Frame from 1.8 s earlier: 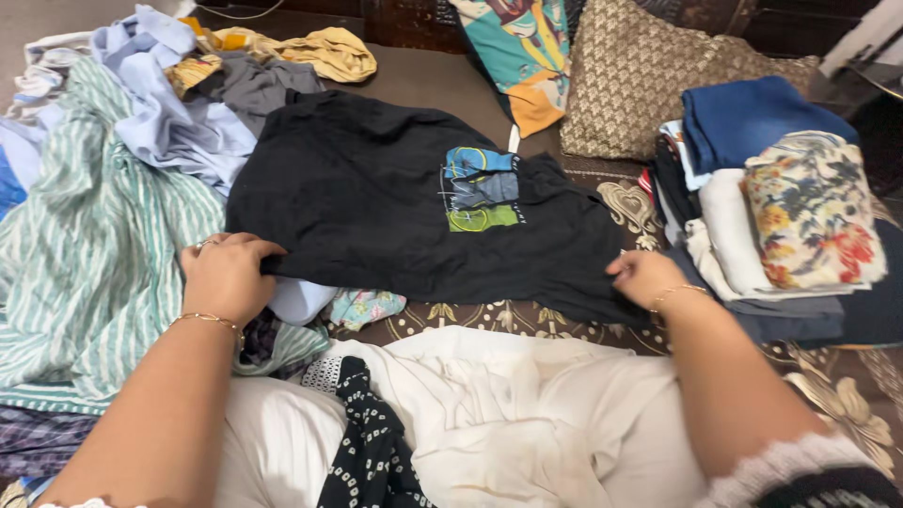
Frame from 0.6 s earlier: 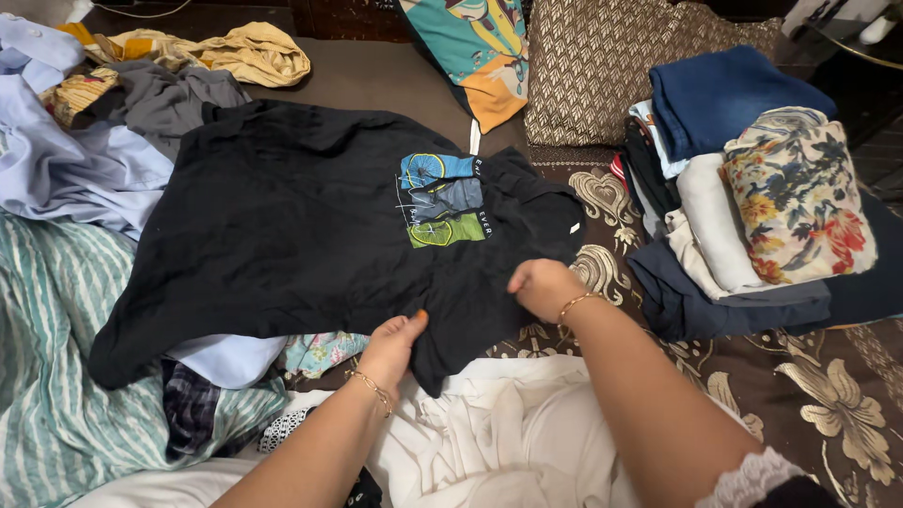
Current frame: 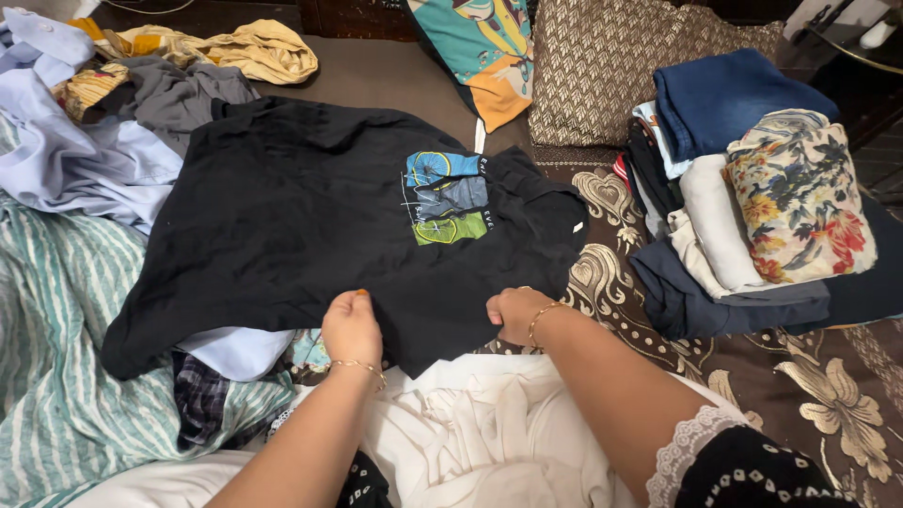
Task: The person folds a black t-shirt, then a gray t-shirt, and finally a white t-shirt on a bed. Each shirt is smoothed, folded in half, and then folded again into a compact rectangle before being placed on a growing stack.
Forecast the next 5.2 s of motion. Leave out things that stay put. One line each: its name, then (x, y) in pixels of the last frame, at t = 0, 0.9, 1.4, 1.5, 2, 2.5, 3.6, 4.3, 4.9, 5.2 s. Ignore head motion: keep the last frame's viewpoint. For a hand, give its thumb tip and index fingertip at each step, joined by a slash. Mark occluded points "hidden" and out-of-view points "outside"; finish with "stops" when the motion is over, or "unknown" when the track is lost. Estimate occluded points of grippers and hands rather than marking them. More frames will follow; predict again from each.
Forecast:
black t-shirt with bicycle print: (350, 229) (334, 217) (333, 209) (329, 212) (310, 219) (312, 223) stops
left hand: (366, 289)/(372, 292) (400, 281)/(410, 274) (205, 251)/(217, 238) (258, 255)/(242, 225) (416, 291)/(422, 265) (416, 312)/(421, 295) (423, 360)/(415, 347) (416, 352)/(420, 346) (412, 352)/(432, 323) (409, 353)/(431, 331)
right hand: (506, 337)/(500, 323) (497, 287)/(492, 274) (521, 253)/(524, 238) (500, 271)/(494, 253) (465, 297)/(458, 267) (487, 301)/(485, 254) (506, 274)/(509, 253) (488, 273)/(504, 238) (510, 227)/(511, 225) (517, 217)/(517, 226)

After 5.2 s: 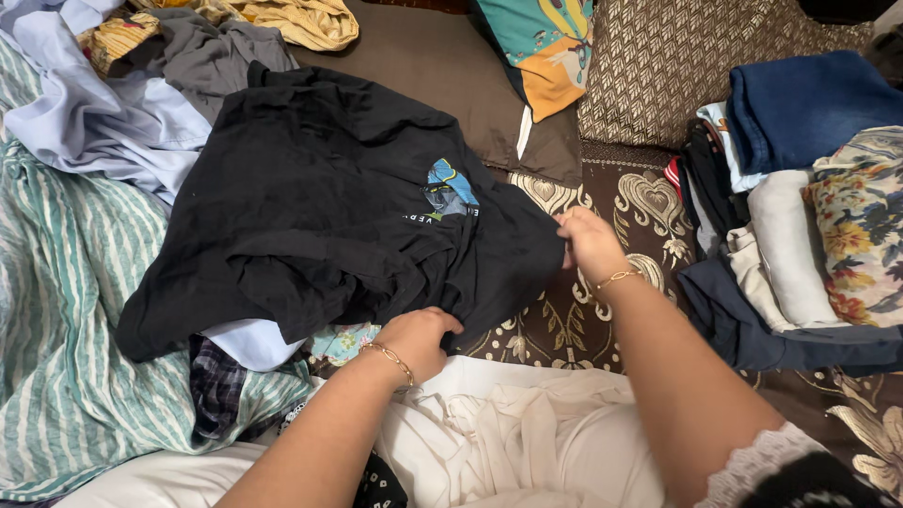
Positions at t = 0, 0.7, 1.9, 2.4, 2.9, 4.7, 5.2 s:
black t-shirt with bicycle print: (343, 209) (342, 212) (355, 216) (290, 234) (299, 292) outside (436, 185)
left hand: (434, 355)/(459, 333) (442, 354)/(436, 354) (432, 358)/(437, 337) (461, 227)/(465, 190) unknown
right hand: (563, 220)/(561, 229) (552, 265)/(581, 233) (646, 202)/(647, 171) (586, 192)/(590, 85) (563, 5)/outside outside (609, 291)/(598, 283)

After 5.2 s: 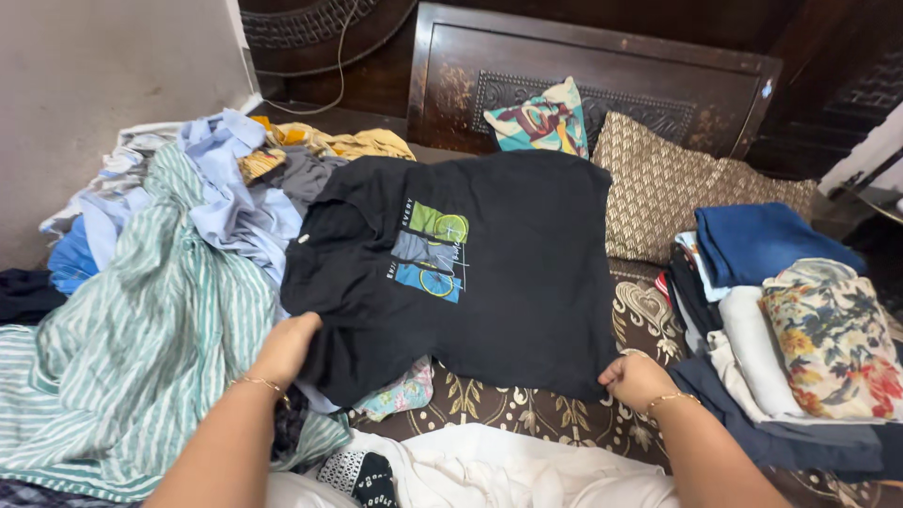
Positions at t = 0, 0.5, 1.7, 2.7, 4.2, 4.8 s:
black t-shirt with bicycle print: (466, 275) (459, 274) (464, 283) (467, 281) (466, 296) (487, 275)
left hand: (323, 308)/(328, 325) (337, 319)/(300, 303) (322, 353)/(317, 347) (313, 334)/(307, 345) (404, 300)/(385, 269) (459, 248)/(460, 217)
right hand: (608, 381)/(599, 373) (607, 372)/(633, 360) (668, 336)/(664, 321) (707, 307)/(704, 314) (577, 303)/(590, 283) (562, 237)/(582, 218)

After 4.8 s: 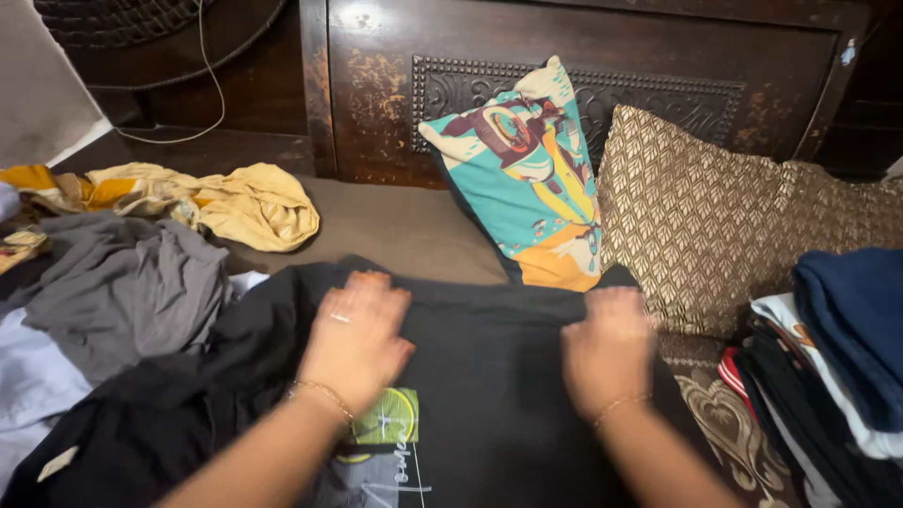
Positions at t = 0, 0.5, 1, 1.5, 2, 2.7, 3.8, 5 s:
black t-shirt with bicycle print: (451, 402) (419, 398) (375, 432) (316, 412) (317, 407) (356, 430) (331, 408) (421, 402)
left hand: (403, 354)/(401, 301) (267, 285)/(250, 265) (208, 346)/(198, 296) (159, 225)/(146, 197) (187, 221)/(163, 196) (206, 302)/(242, 262) (229, 275)/(253, 161) (225, 373)/(176, 353)
right hand: (570, 323)/(600, 287) (541, 326)/(533, 283) (231, 307)/(221, 220) (138, 210)/(130, 201) (162, 188)/(176, 186) (281, 270)/(271, 282) (297, 199)/(299, 191) (590, 367)/(603, 353)

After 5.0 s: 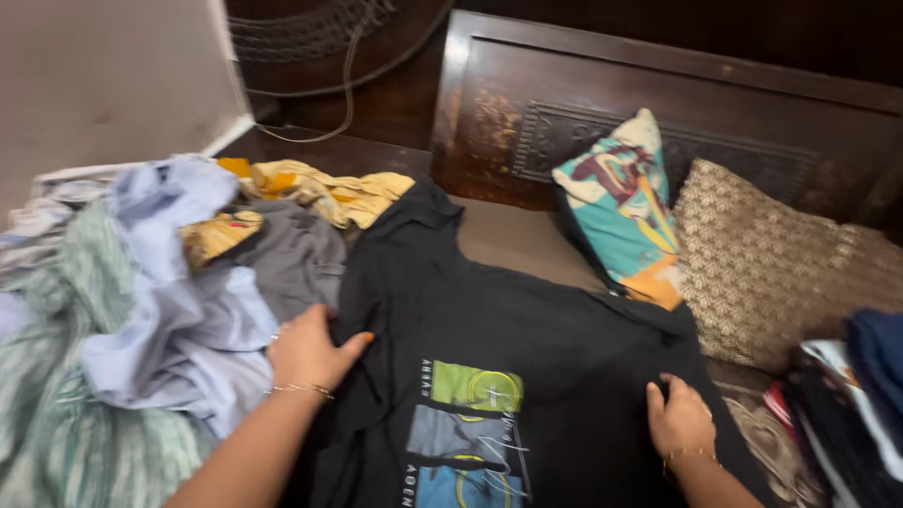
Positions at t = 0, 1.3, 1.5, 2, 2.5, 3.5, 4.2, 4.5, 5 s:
black t-shirt with bicycle print: (508, 388) (590, 402) (595, 286) (553, 368) (502, 496) outside (490, 507) (478, 503) (475, 494)
left hand: (364, 340)/(328, 319) (201, 102)/(221, 134) outside (150, 241)/(164, 214) outside/(188, 484) outside outside outside outside
right hand: (649, 382)/(661, 372) outside outside outside/(898, 345) outside outside outside outside outside

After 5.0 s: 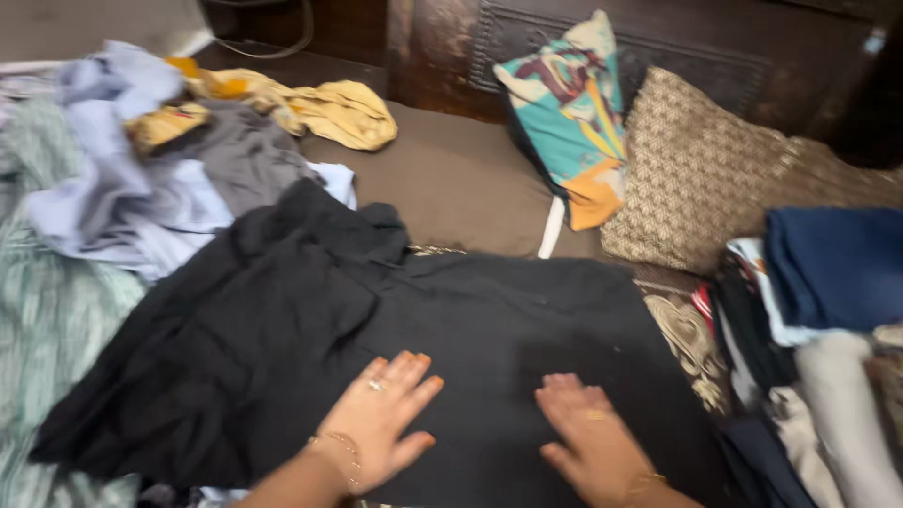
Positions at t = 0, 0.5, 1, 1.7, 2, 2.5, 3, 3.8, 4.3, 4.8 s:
black t-shirt with bicycle print: (416, 360) (410, 353) (394, 328) (389, 345) (383, 357) (390, 368) (384, 375) (416, 362) (419, 365) (436, 344)
left hand: (425, 442)/(430, 379) (231, 361)/(214, 300) (222, 348)/(205, 297) (225, 347)/(204, 295) (196, 357)/(188, 307) (130, 417)/(142, 403) (185, 398)/(195, 365) (271, 446)/(290, 375) (317, 439)/(334, 367) (396, 265)/(399, 258)
right hand: (556, 454)/(548, 395) (284, 475)/(262, 407) (267, 402)/(250, 347) (284, 281)/(268, 250) (326, 326)/(312, 307) (370, 444)/(360, 432) (326, 413)/(324, 391) (424, 411)/(450, 362) (541, 358)/(576, 338) (593, 289)/(603, 261)

